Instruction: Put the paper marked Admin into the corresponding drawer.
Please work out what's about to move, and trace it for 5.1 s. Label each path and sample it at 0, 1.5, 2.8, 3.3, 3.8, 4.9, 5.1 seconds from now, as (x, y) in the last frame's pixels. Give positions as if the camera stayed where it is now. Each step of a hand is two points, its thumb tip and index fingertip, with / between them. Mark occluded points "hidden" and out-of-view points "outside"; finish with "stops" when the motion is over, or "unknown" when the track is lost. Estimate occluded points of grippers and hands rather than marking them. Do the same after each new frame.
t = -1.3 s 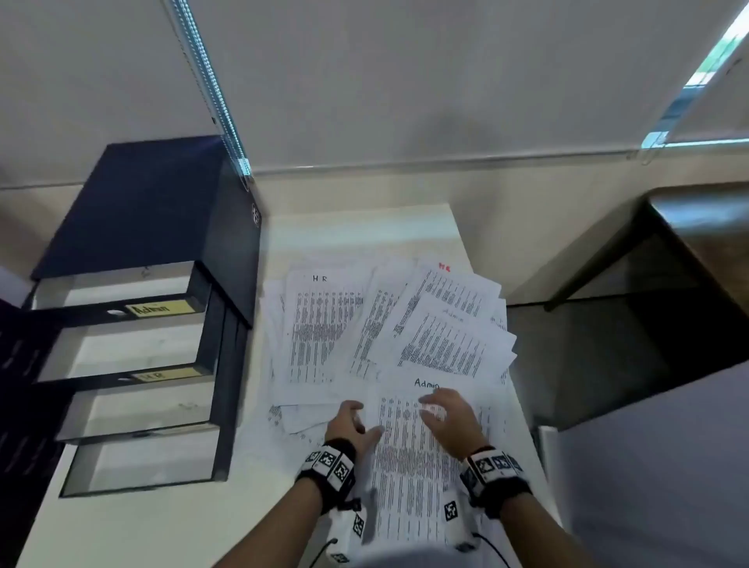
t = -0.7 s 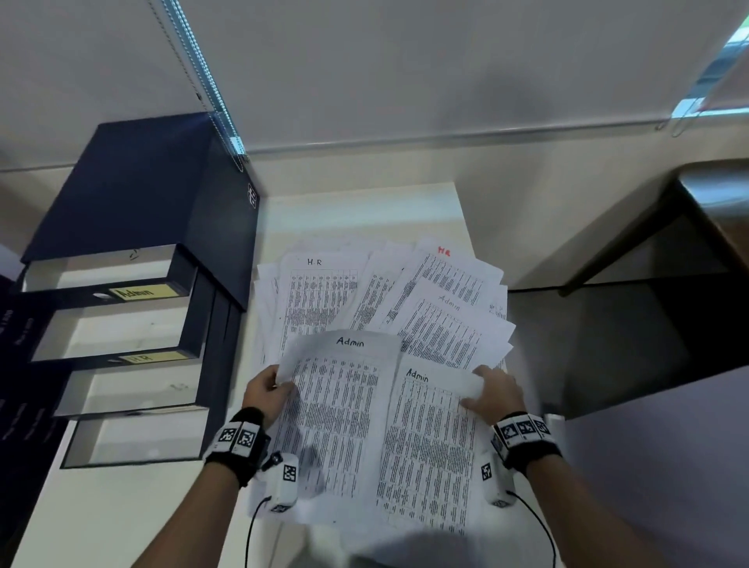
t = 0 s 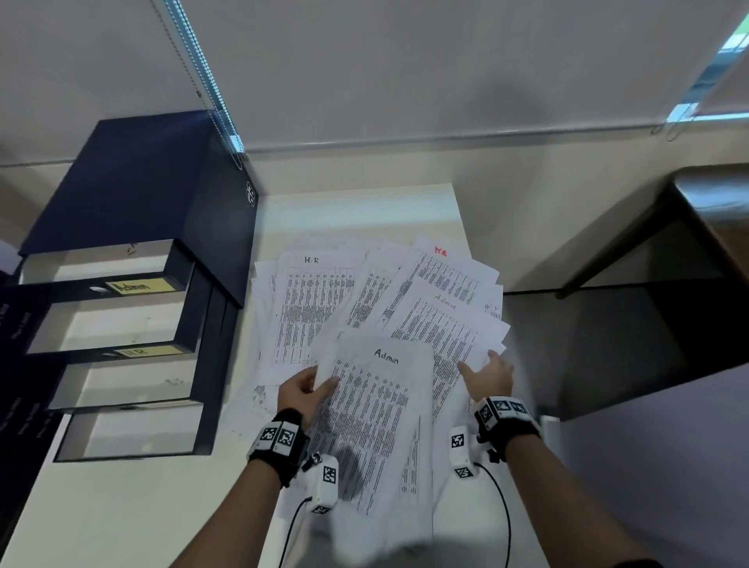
first bunch of Admin papers: (374, 431) (348, 421) (318, 248) (324, 314) (300, 288) (108, 329) (30, 316)
left hand: (337, 380)/(329, 371) (263, 344)/(261, 346) (225, 254)/(207, 211) (220, 327)/(228, 258) (223, 298)/(219, 277) outside outside
right hand: (457, 364)/(487, 357) (410, 375)/(408, 372) (337, 275)/(350, 266) (353, 304)/(359, 304) (312, 310)/(336, 284) (146, 314)/(143, 298) (74, 305)/(65, 309)

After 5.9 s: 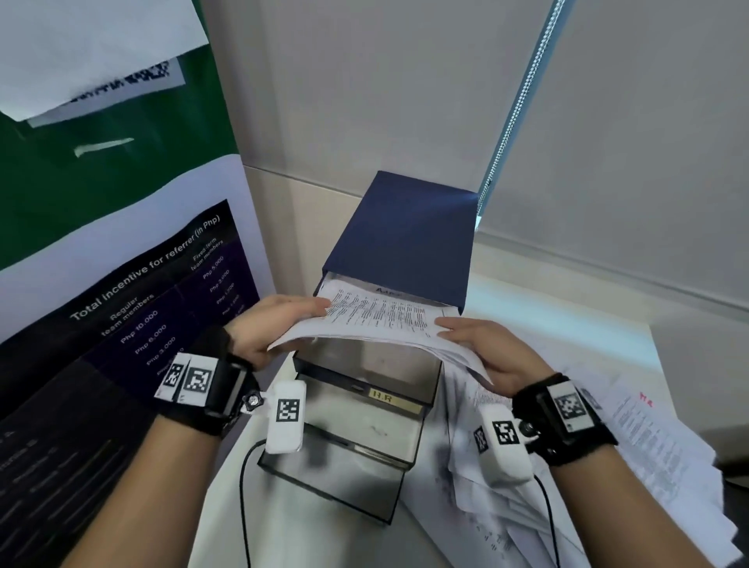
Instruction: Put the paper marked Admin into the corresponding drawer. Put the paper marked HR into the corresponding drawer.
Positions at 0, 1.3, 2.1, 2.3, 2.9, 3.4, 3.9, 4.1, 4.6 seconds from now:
first bunch of Admin papers: (380, 320) (396, 308) stops
paper marked HR in red: (638, 436) (638, 436) (615, 467) (599, 461) (616, 486) (587, 526) (636, 462) (609, 409) (392, 428)
second bunch of Admin papers: hidden (579, 416) (579, 416) (579, 416) (577, 455) (562, 462) stops
left hand: (325, 312)/(333, 308) (390, 326)/(380, 312) (549, 442)/(557, 422) (532, 465)/(518, 433) (514, 441)/(499, 412) (545, 457)/(535, 431) (570, 427)/(528, 397) (575, 405)/(528, 381) (336, 419)/(315, 374)
right hand: (441, 339)/(432, 324) (418, 325)/(436, 315) (549, 514)/(558, 489) (616, 500)/(627, 495) (646, 523)/(657, 538) (635, 557)/(666, 514) (673, 475)/(667, 459) (684, 440)/(685, 409) (464, 470)/(444, 443)

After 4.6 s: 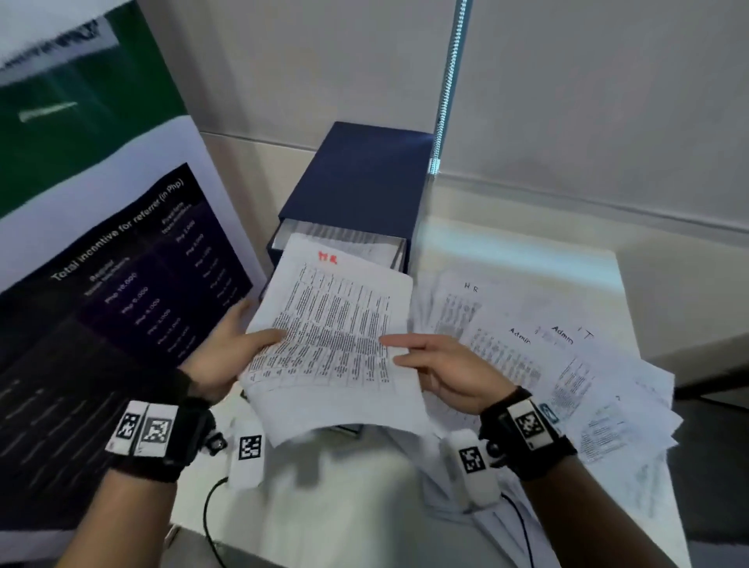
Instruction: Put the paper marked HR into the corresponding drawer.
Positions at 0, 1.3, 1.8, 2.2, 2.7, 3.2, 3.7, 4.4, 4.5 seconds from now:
paper marked HR in red: (336, 337) (341, 305) (311, 301) stops
second bunch of Admin papers: (506, 357) (506, 357) (478, 414) (497, 405) (512, 410) (517, 356) (526, 331) (370, 375) (341, 372)
left hand: (286, 333)/(269, 301) (313, 292)/(308, 302) (459, 373)/(455, 357) (469, 361)/(464, 353) (487, 362)/(481, 356) (506, 319)/(496, 314) (500, 318)/(488, 313) (327, 313)/(315, 289) (292, 315)/(275, 287)
right hand: (398, 364)/(381, 345) (415, 305)/(412, 307) (520, 398)/(526, 396) (568, 395)/(577, 388) (571, 387)/(561, 390) (532, 366)/(535, 360) (562, 348)/(574, 341) (420, 367)/(411, 330) (393, 354)/(384, 320)

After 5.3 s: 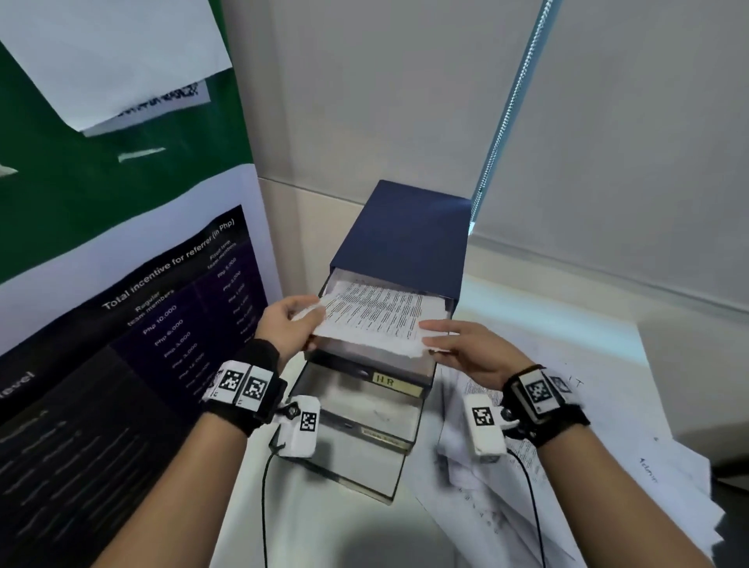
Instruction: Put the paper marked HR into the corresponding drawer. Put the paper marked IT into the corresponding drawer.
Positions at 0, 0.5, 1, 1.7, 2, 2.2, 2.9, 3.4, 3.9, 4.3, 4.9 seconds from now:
second bunch of Admin papers: (372, 319) (393, 303) (386, 299) (386, 299) (386, 299) hidden hidden hidden hidden hidden hidden
single Admin paper: (602, 439) (602, 439) (517, 464) (558, 424) (565, 376) (465, 368) (376, 301) (403, 303) (388, 301) stops
bunch of IT papers: (610, 393) (610, 393) (610, 393) (610, 393) (610, 393) (610, 393) (610, 393) (610, 393) (515, 458) (518, 467) (522, 486)
left hand: (321, 312)/(321, 306) (367, 287)/(344, 302) (521, 352)/(526, 352) (500, 411)/(492, 411) (471, 340)/(463, 307) (384, 304)/(397, 295) (337, 292)/(339, 288) (400, 302)/(391, 286) (494, 441)/(474, 414) (498, 427)/(489, 419) (503, 436)/(491, 422)
right hand: (427, 345)/(419, 330) (475, 292)/(471, 302) (509, 458)/(509, 459) (584, 430)/(592, 442) (594, 384)/(606, 342) (504, 356)/(491, 336) (418, 336)/(414, 321) (516, 381)/(520, 376) (554, 463)/(553, 456) (552, 468)/(556, 459) (591, 463)/(598, 468)

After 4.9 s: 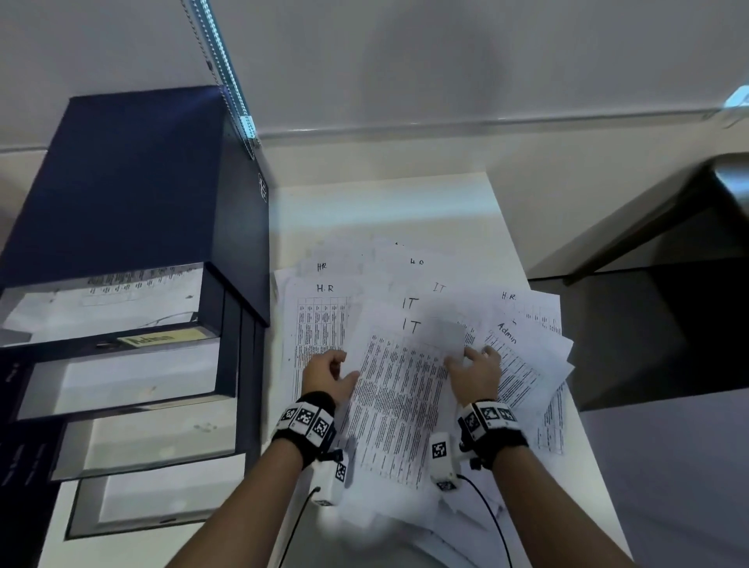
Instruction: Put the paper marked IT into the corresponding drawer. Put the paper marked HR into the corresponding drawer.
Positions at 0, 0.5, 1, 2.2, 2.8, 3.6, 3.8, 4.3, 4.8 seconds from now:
bunch of IT papers: (398, 404) (400, 389) (377, 290) (126, 547) (141, 557) (185, 482) (198, 491) (151, 496) (151, 496)
bunch of HR papers: (320, 328) (320, 328) (320, 328) (320, 328) (320, 328) (320, 328) (320, 328) (339, 386) (366, 377)
left hand: (357, 374)/(345, 361) (362, 359)/(357, 352) (332, 310)/(308, 282) outside/(8, 479) outside (128, 511)/(123, 512) (144, 515)/(137, 532) (319, 429)/(295, 394) (325, 378)/(313, 369)
right hand: (451, 356)/(461, 353) (439, 352)/(450, 311) (421, 298)/(433, 274) outside/(97, 561) (183, 567)/(166, 540) (243, 505)/(226, 514) (340, 414)/(332, 396) (375, 408)/(411, 369) (382, 384)/(396, 393)

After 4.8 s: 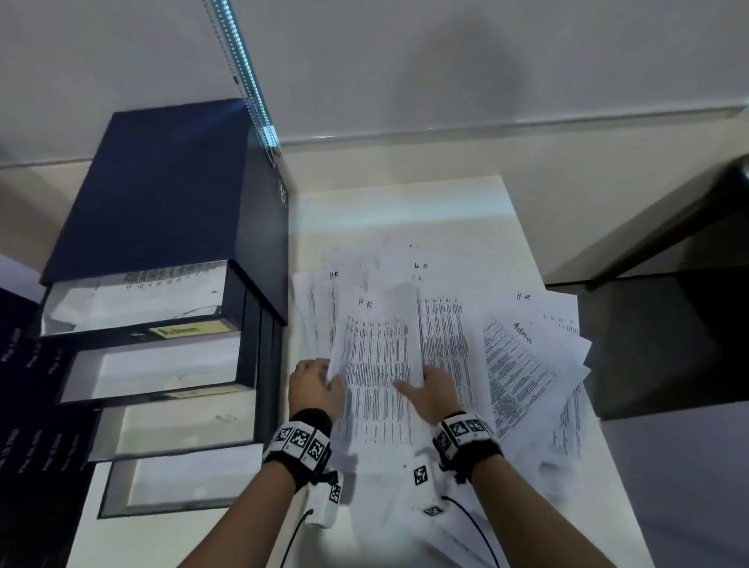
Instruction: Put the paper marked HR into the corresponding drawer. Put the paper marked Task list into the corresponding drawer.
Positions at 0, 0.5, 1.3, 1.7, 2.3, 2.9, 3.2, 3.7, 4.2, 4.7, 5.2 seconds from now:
bunch of HR papers: (379, 375) (425, 354) (399, 380) (399, 394) (389, 294) (304, 350) (162, 480) (157, 411) (166, 369) (201, 357) (172, 365)
single paper marked HR in black: hidden hidden hidden hidden (385, 362) (385, 362) (385, 362) (385, 362) (385, 362) (385, 362) (372, 389)
left hand: (339, 375)/(328, 366) (392, 354)/(370, 319) (358, 396)/(366, 382) (362, 391)/(357, 366) (355, 320)/(341, 306) (213, 329)/(168, 287) (26, 432)/outside (32, 467)/(35, 447) (70, 410)/(78, 395) (118, 381)/(105, 365) (336, 401)/(320, 370)
right hand: (395, 382)/(408, 391) (457, 369)/(471, 346) (431, 404)/(439, 369) (423, 409)/(438, 384) (426, 334)/(441, 320) (340, 339)/(365, 266) (175, 480)/(156, 443) (183, 404)/(199, 383) (182, 387)/(192, 376) (265, 333)/(266, 344) (366, 400)/(373, 402)

